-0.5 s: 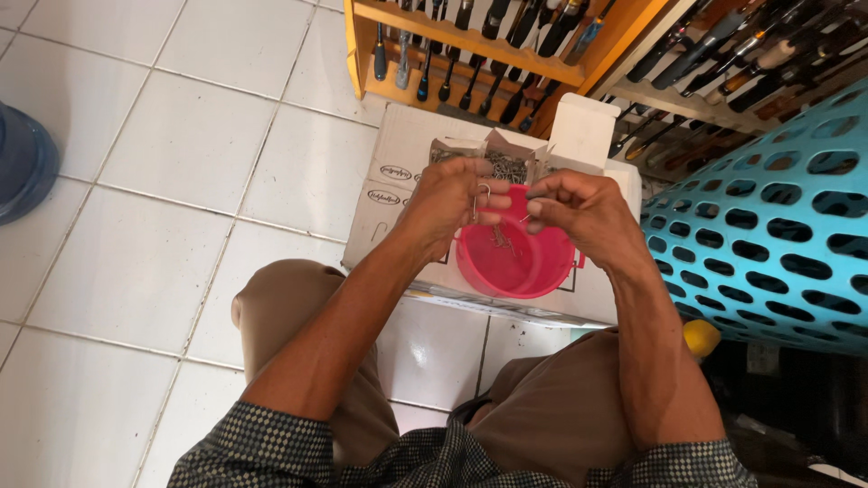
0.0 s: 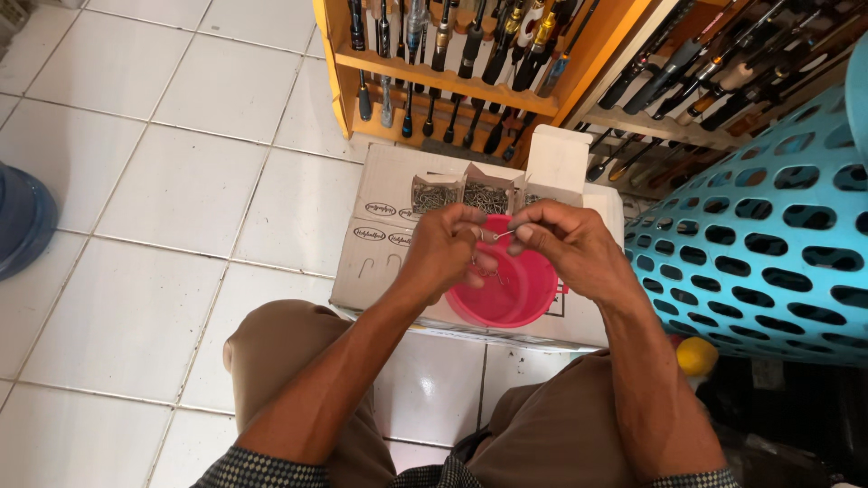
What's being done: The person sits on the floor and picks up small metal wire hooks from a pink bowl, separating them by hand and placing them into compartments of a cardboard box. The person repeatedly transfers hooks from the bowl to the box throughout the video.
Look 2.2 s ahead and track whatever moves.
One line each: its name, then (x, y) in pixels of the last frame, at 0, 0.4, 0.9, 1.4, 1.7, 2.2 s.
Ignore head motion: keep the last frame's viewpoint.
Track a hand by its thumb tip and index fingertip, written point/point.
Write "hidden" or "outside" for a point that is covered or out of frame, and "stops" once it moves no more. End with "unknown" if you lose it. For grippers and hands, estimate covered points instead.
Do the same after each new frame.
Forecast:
small bunch of metal hooks: (475, 249) (481, 243) (491, 251) (494, 238) stops
left hand: (476, 232)/(486, 220) (475, 230)/(490, 225) (488, 246)/(512, 241) (491, 247)/(506, 230) stops
right hand: (517, 231)/(507, 225) (511, 247)/(501, 233) (503, 246)/(494, 238) (507, 233)/(493, 227) (507, 236)/(494, 224) (501, 239)/(495, 225)

